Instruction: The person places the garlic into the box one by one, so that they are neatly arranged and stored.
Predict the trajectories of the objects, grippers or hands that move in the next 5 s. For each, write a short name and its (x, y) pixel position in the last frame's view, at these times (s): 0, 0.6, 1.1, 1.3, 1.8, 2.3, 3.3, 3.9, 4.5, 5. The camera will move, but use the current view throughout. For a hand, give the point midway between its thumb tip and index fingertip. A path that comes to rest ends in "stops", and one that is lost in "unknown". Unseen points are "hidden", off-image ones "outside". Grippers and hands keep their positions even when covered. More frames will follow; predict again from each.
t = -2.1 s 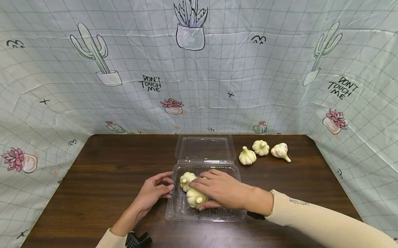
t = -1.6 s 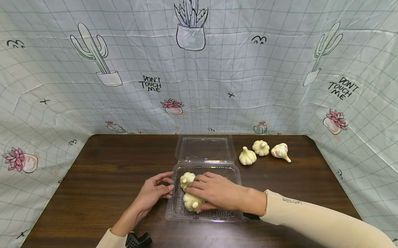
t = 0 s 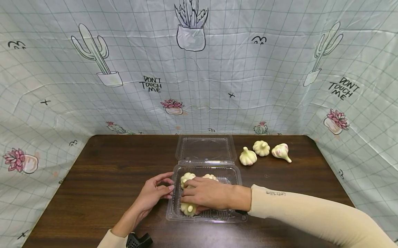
right hand: (190, 205) (189, 204) (189, 199) (190, 200) (197, 196) (219, 179) (250, 154) (250, 155) (249, 156) (248, 159)

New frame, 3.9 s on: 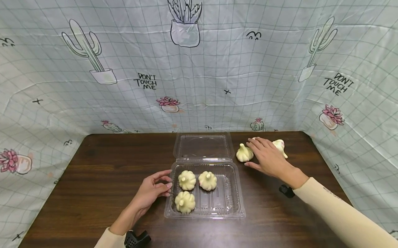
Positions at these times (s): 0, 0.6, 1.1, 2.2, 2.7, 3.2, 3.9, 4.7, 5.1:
white garlic bulb: (244, 154) (244, 154) (244, 157) (236, 163) (225, 175) (218, 187) (212, 197) (209, 203) (208, 203)
right hand: (247, 153) (245, 153) (245, 156) (237, 162) (226, 174) (218, 186) (212, 195) (209, 202) (208, 202)

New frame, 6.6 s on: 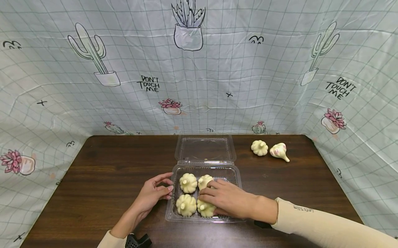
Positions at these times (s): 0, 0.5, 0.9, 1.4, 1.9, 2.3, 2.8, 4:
right hand: (207, 204) (211, 199) (224, 184) (248, 161) (267, 151) (274, 150) (277, 151) (277, 152)

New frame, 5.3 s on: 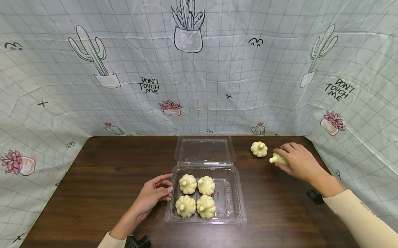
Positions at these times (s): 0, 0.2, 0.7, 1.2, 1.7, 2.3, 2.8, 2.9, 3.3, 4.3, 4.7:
purple-streaked garlic bulb: (279, 158) (276, 159) (260, 163) (244, 170) (234, 176) (227, 182) (225, 184) (224, 185) stops
right hand: (274, 157) (271, 157) (255, 161) (240, 168) (232, 176) (225, 182) (223, 185) stops

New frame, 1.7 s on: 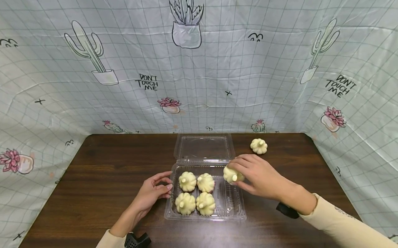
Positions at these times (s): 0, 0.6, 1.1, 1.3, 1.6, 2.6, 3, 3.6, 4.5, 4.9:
purple-streaked garlic bulb: (233, 174) (227, 180) (225, 182) stops
right hand: (232, 174) (224, 179) (223, 183) (222, 183) (221, 183) (219, 182) (221, 182) (222, 180) (244, 151) (255, 145)

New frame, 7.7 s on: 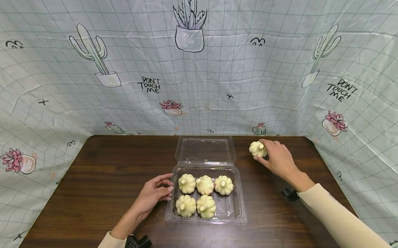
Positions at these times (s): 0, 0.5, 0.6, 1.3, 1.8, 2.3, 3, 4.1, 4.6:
white garlic bulb: (258, 149) (250, 154) (247, 155) (231, 178) (228, 193) (226, 200) (226, 204) stops
right hand: (258, 148) (249, 153) (247, 154) (232, 178) (228, 192) (226, 199) (226, 202) stops

